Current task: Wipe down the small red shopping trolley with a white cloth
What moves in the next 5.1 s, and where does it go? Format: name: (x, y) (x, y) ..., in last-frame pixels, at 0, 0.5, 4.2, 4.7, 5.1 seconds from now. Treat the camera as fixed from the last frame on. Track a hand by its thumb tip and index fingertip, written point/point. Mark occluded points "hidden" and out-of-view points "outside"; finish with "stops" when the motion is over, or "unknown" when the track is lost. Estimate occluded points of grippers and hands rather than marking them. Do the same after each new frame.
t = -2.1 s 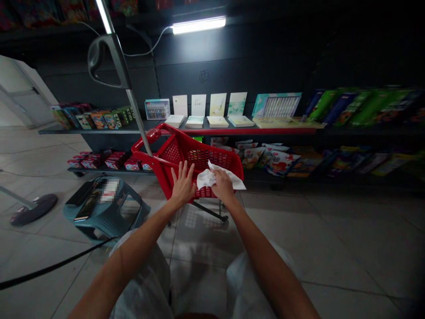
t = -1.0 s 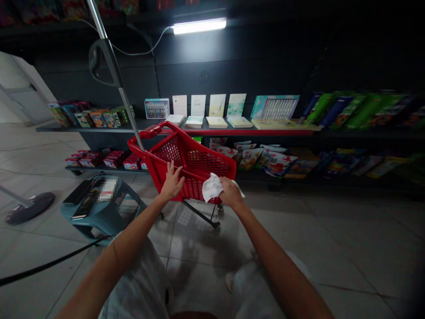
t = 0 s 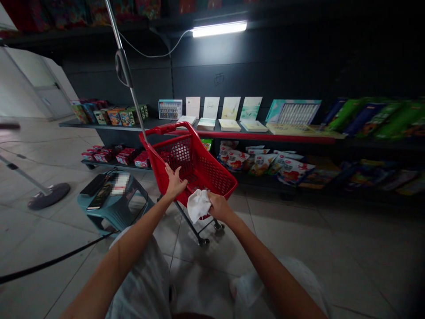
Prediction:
small red shopping trolley: (191, 175) (192, 175) (208, 178) (212, 180) (212, 181)
white cloth: (199, 205) (205, 205) (207, 206) (196, 204) (213, 212)
left hand: (186, 182)/(182, 167) (187, 181)/(186, 168) (185, 186)/(191, 181) stops
right hand: (205, 204)/(200, 198) (211, 204)/(205, 199) (208, 207)/(205, 208) (194, 207)/(192, 207) (218, 214)/(216, 218)

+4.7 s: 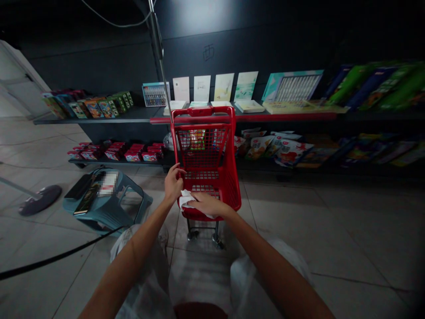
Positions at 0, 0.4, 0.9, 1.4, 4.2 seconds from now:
small red shopping trolley: (205, 172) (205, 174) (204, 176) (205, 181) (204, 185)
white cloth: (189, 200) (207, 208) (211, 211) (199, 208) (191, 163)
left hand: (179, 180)/(186, 175) (178, 182)/(185, 177) (181, 175)/(182, 162) (177, 172)/(182, 158) (177, 176)/(182, 168)
right hand: (187, 204)/(185, 203) (213, 210)/(211, 213) (216, 216)/(215, 217) (204, 211)/(201, 212) (188, 158)/(185, 153)

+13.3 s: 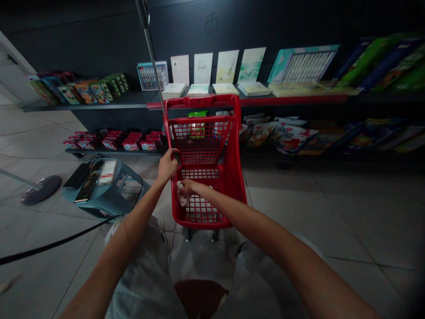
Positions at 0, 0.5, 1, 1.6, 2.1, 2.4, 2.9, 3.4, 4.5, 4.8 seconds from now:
small red shopping trolley: (205, 167) (206, 167) (206, 166) (206, 165) (199, 165) (198, 162) (200, 162) (196, 162) (210, 159) (213, 156)
white cloth: (183, 193) (183, 188) (187, 187) (192, 201) (197, 210) (200, 205) (204, 204) (196, 208) (200, 188) (199, 178)
left hand: (173, 161)/(180, 152) (174, 162)/(180, 152) (174, 161)/(180, 151) (175, 160)/(180, 151) (170, 156)/(174, 147) (170, 152)/(173, 143) (204, 206)/(204, 194) (195, 207)/(193, 205) (178, 190)/(172, 198) (172, 184)/(165, 190)
right hand: (173, 181)/(176, 185) (177, 187)/(179, 185) (183, 182)/(182, 181) (187, 204)/(185, 200) (205, 214)/(203, 215) (207, 208)/(204, 211) (208, 206)/(207, 206) (198, 209)/(199, 207) (204, 186)/(204, 189) (200, 175)/(203, 178)

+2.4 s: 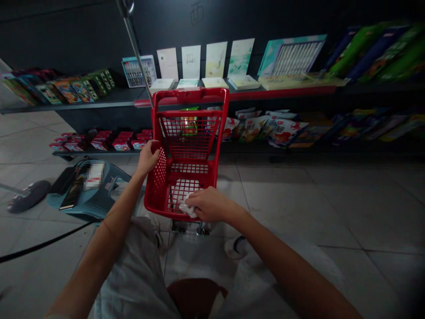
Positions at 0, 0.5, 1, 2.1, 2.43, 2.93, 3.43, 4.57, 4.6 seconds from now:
small red shopping trolley: (186, 161) (188, 162) (184, 161) (199, 158) (202, 155) (201, 155) (204, 153) (215, 156) (214, 156)
white cloth: (189, 206) (193, 204) (185, 209) (189, 188) (188, 178) (214, 151) (190, 173) (223, 163) (221, 164)
left hand: (158, 152)/(160, 143) (194, 206)/(194, 194) (185, 208)/(182, 206) (166, 192)/(161, 199) (160, 185)/(154, 192) (147, 175)/(145, 181) (166, 190)/(161, 195) (170, 186)/(163, 190) (170, 186)/(163, 190)
right hand: (196, 209)/(194, 211) (197, 206)/(196, 206) (187, 210)/(189, 207) (192, 186)/(193, 189) (188, 175)/(192, 177) (215, 147)/(220, 149) (191, 170)/(194, 173) (220, 156)/(229, 157) (219, 157)/(228, 158)

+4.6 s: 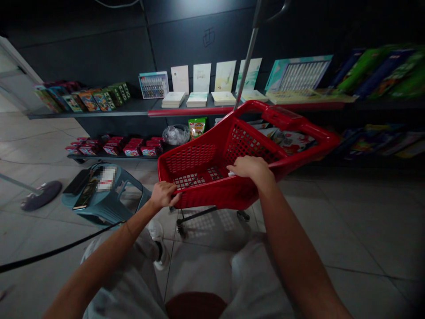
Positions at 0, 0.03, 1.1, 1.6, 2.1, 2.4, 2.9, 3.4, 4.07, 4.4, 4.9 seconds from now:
small red shopping trolley: (224, 165) (223, 165) (225, 164) (226, 165) (235, 169) (237, 170) (232, 166) (225, 159) (219, 153) stops
white cloth: (232, 173) (229, 174) hidden (240, 175) (204, 182) (182, 187) (191, 177) (224, 157) (248, 138) (279, 145) hidden
left hand: (179, 193)/(172, 195) (179, 193)/(172, 195) (180, 195)/(174, 197) (179, 194)/(173, 196) (182, 194)/(176, 196) (181, 194)/(176, 195) (180, 190)/(174, 193) (180, 183)/(174, 186) (186, 176)/(180, 180) stops
right hand: (229, 166)/(237, 167) (228, 166)/(236, 167) (193, 186)/(196, 190) (236, 170)/(244, 172) (187, 184)/(192, 187) (180, 185)/(182, 192) (192, 183)/(193, 183) (224, 171)/(219, 161) (246, 155)/(245, 150) (267, 155)/(279, 147) unknown

